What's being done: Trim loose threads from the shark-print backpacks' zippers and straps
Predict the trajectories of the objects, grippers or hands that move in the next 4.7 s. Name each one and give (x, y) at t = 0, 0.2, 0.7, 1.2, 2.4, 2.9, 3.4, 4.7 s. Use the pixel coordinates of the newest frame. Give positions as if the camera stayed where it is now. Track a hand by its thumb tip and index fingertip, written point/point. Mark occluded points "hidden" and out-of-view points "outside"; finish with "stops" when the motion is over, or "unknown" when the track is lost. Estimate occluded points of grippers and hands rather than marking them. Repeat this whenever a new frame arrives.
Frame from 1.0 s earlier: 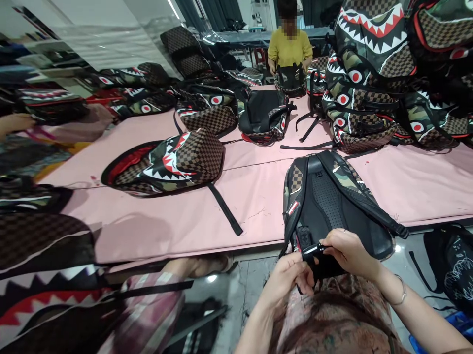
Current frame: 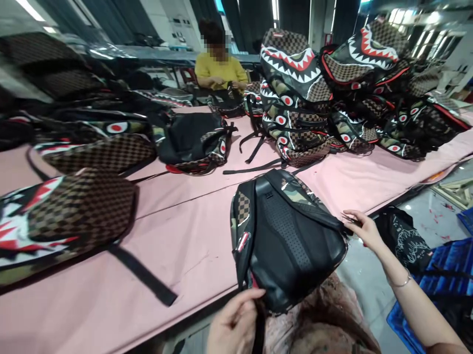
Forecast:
shark-print checkered backpack: (287, 239) (287, 238) (260, 244) (256, 247) stops
thread snips with red grip: (353, 220) (353, 231) (298, 268) (299, 275) (299, 258) (300, 255) (300, 255) (306, 282)
right hand: (342, 228)/(340, 216) (346, 236)/(341, 229) (283, 281)/(282, 267) (283, 288)/(283, 276) (301, 260)/(301, 257) (304, 256)/(302, 253) (305, 255)/(302, 254) (303, 279)/(296, 264)

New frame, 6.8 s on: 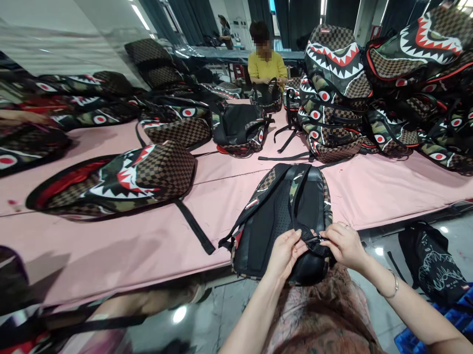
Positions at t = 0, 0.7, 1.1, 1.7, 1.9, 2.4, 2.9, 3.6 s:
thread snips with red grip: (319, 239) (334, 240) (333, 253) (324, 248) (319, 254) (327, 253) (309, 249) (319, 235)
left hand: (305, 232)/(304, 233) (295, 228)/(294, 229) (299, 229)/(295, 233) (314, 291)/(323, 287) (220, 270)/(225, 269) (292, 252)/(295, 256) (295, 254)/(297, 255) (300, 257)/(301, 252)
right hand: (322, 242)/(320, 239) (326, 246)/(327, 236) (328, 255)/(324, 249) (311, 251)/(316, 257) (303, 265)/(314, 271) (322, 256)/(317, 248) (311, 251)/(306, 250) (305, 237)/(312, 244)

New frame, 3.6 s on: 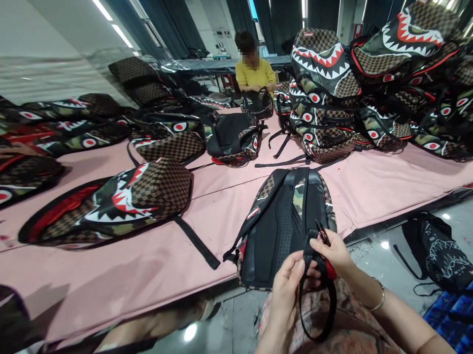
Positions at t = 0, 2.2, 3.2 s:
shark-print checkered backpack: (288, 228) (281, 239) (283, 236)
thread snips with red grip: (324, 237) (338, 227) (339, 216)
left hand: (306, 261)/(307, 256) (321, 216)/(321, 216) (321, 205)/(322, 210)
right hand: (309, 241)/(317, 247) (341, 230)/(336, 226) (341, 218)/(340, 219)

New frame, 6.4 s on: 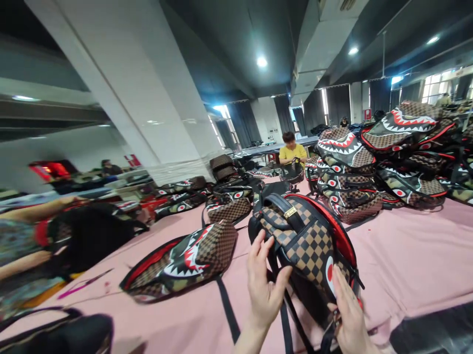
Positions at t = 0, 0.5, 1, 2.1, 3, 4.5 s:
shark-print checkered backpack: (309, 261) (313, 262) (317, 264) (315, 262) (310, 269) (365, 247)
thread snips with red grip: (358, 252) (353, 284) (333, 244) (356, 203) (318, 231) (438, 262)
left hand: (289, 267)/(273, 240) (301, 234)/(300, 238) (304, 228)/(303, 233) (338, 307)/(345, 277) (295, 230)/(295, 234) unknown
right hand: (339, 305)/(335, 279) (352, 284)/(342, 269) (326, 247)/(326, 242) (348, 205)/(354, 203) (317, 235)/(322, 236) (429, 249)/(427, 259)

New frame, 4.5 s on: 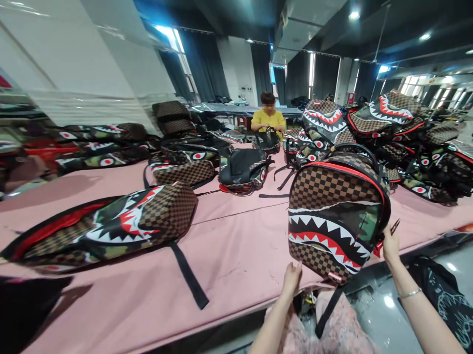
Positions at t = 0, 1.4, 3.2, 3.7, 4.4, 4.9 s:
shark-print checkered backpack: (337, 218) (318, 239) (305, 270) (311, 273) stops
thread snips with red grip: (392, 231) hidden (317, 336) (365, 284) (364, 275) (272, 274)

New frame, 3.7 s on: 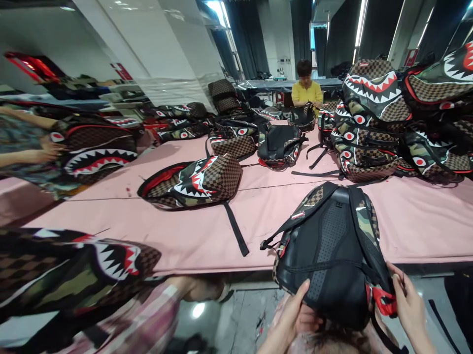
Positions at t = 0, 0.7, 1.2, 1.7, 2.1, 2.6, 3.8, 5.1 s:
thread snips with red grip: (395, 282) (396, 273) (297, 246) (292, 251) (308, 244) (307, 246) (314, 251) (315, 250)
right hand: (394, 277)/(389, 267) (388, 267)/(384, 259) (291, 247)/(287, 244) (285, 254)/(283, 254) (295, 250)/(296, 250) (294, 249)/(295, 249) (311, 254)/(310, 250) (311, 251)/(310, 250)

